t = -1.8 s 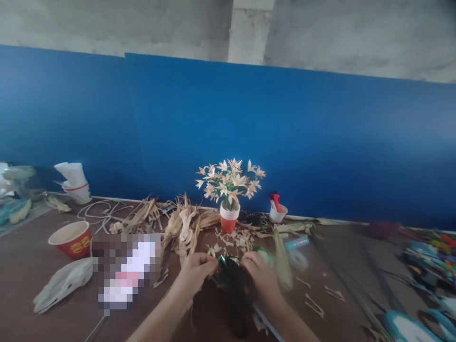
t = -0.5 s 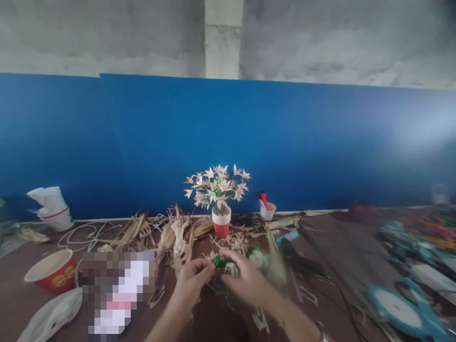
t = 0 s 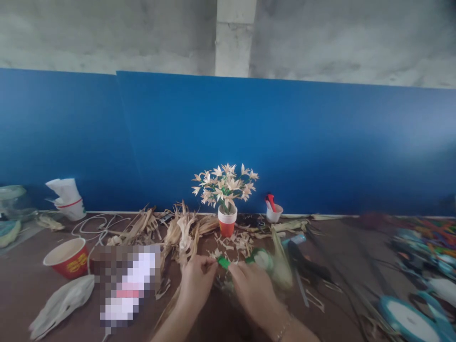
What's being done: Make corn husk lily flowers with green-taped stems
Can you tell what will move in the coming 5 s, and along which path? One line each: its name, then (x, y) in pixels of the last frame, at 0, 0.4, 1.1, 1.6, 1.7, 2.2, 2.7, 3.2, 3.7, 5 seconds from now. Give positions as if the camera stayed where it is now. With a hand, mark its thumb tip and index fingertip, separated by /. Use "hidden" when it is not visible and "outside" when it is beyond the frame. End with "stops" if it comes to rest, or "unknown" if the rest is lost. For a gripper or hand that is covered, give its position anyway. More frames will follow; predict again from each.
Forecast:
corn husk lily flower on a thin stem: (218, 259) (217, 259) (220, 269) (218, 264) (217, 257) (213, 256) (215, 256) (218, 255) (219, 257) (222, 263)
green ribbon: (224, 262) (226, 267) (228, 277) (224, 267) (222, 261) (218, 257) (220, 257) (221, 257) (224, 263) (228, 265)
right hand: (237, 273)/(228, 270) (233, 264)/(230, 268) (228, 285)/(227, 286) (225, 278)/(222, 278) (224, 271)/(221, 267) (221, 264)/(215, 259) (225, 262)/(222, 266) (222, 257)/(220, 258) (224, 256)/(226, 263) (227, 266)/(231, 269)

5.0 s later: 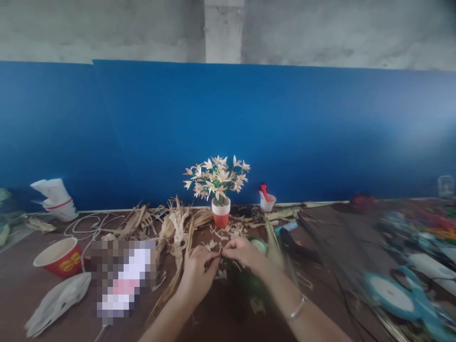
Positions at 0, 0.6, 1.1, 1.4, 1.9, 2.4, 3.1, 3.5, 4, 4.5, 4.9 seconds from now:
corn husk lily flower on a thin stem: (217, 253) (212, 250) (206, 247) (203, 247) (199, 237) (206, 228) (210, 234) stops
green ribbon: (222, 255) (217, 250) (213, 246) (222, 253) (216, 243) (223, 230) (210, 224) (212, 222) stops
black-handled scissors: hidden hidden (234, 270) (233, 276) (235, 265) (243, 252) (225, 246) stops
left hand: (216, 257)/(222, 259) (210, 252)/(213, 253) (202, 246)/(204, 246) (203, 246)/(204, 246) (200, 237)/(202, 241) (206, 225)/(204, 224) (211, 224)/(209, 228) stops
right hand: (221, 255)/(225, 258) (220, 256)/(219, 257) (231, 257)/(224, 259) (244, 305)/(232, 285) (245, 282)/(229, 267) (244, 270)/(235, 255) (216, 248)/(217, 243) stops

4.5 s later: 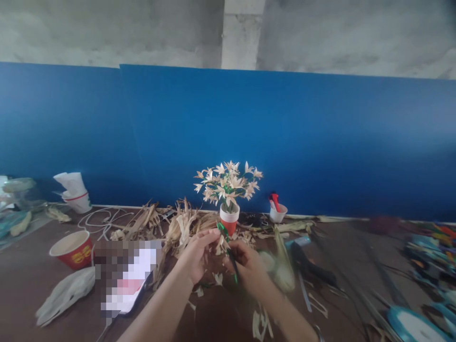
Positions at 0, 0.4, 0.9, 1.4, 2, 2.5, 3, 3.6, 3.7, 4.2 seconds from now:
corn husk lily flower on a thin stem: (221, 243) (221, 242) (221, 243) (217, 240) (223, 249) (228, 255) (234, 262) (236, 255) (236, 253) (236, 257)
green ribbon: (224, 233) (226, 233) (226, 247) (227, 281) stops
black-handled scissors: (232, 256) (231, 256) (232, 256) (239, 255) (238, 266) hidden hidden hidden hidden hidden
left hand: (221, 233)/(217, 237) (220, 233)/(216, 238) (222, 235)/(217, 239) (217, 232)/(214, 233) (223, 239)/(222, 236) (228, 243)/(224, 243) (242, 260)/(238, 260) (239, 262)/(237, 248) (239, 260)/(237, 249) (240, 260)/(240, 261)
right hand: (221, 262)/(224, 253) (222, 261)/(225, 252) (221, 262)/(225, 252) (239, 267)/(239, 258) (242, 276)/(239, 266) (237, 263)/(233, 255) (236, 251)/(235, 250) (240, 249)/(240, 251) (240, 249)/(241, 251) (238, 251)/(240, 255)

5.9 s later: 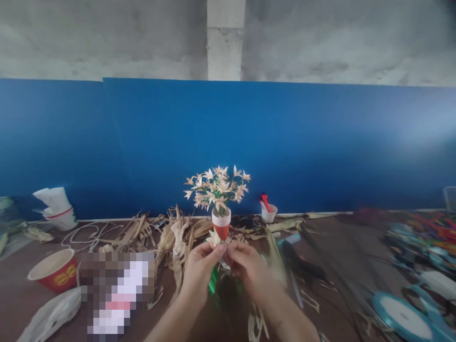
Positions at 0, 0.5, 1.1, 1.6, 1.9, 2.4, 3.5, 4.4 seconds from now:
corn husk lily flower on a thin stem: (216, 239) (227, 244) (228, 249) (229, 247) (230, 248) (214, 255) (190, 241) (177, 231)
green ribbon: (213, 283) (213, 283) (213, 283) (213, 283) (213, 283) (213, 283) (211, 285) (261, 269)
left hand: (226, 245)/(226, 254) (221, 250)/(223, 256) (220, 251)/(224, 254) (221, 251)/(225, 255) (222, 252)/(225, 256) (221, 246)/(224, 252) (203, 238)/(200, 243) (205, 244)/(206, 253)
right hand: (227, 248)/(229, 259) (227, 252)/(227, 249) (233, 244)/(234, 254) (235, 240)/(237, 251) (230, 253)/(227, 244) (232, 247)/(229, 244) (216, 270)/(221, 269) (259, 238)/(255, 238)

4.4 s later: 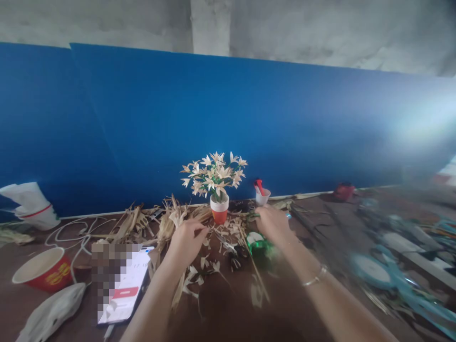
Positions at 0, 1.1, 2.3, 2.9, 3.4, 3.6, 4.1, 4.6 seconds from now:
corn husk lily flower on a thin stem: (178, 219) (217, 224) (184, 204) (187, 211) (190, 211) (195, 209) (210, 215) (215, 218)
green ribbon: (259, 246) (269, 237) (269, 230) (279, 232) stops
right hand: (256, 219)/(252, 219) (223, 232)/(219, 232) (234, 226)/(232, 226) (227, 266)/(226, 265) (226, 227)/(227, 228) (226, 224)/(226, 227) (223, 230)/(225, 231) (225, 222)/(224, 214)

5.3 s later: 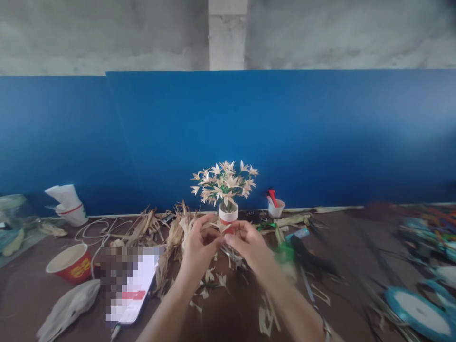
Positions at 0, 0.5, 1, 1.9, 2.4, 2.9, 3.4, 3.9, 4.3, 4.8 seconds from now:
corn husk lily flower on a thin stem: (223, 230) (230, 227) (226, 232) (216, 228) (220, 228) (219, 229) (215, 226) (220, 224) (217, 231) (240, 236)
left hand: (227, 237)/(215, 217) (223, 235)/(220, 239) (230, 239)/(230, 239) (219, 228)/(219, 234) (223, 230)/(224, 234) (225, 234)/(224, 237) (222, 230)/(220, 234) (228, 235)/(225, 236) (221, 231)/(218, 229) (245, 250)/(242, 253)
right hand: (227, 233)/(231, 231) (236, 230)/(238, 236) (231, 236)/(233, 240) (226, 239)/(225, 243) (228, 240)/(226, 242) (225, 241)/(225, 245) (222, 240)/(225, 247) (222, 239)/(224, 248) (235, 252)/(234, 255) (234, 241)/(235, 246)

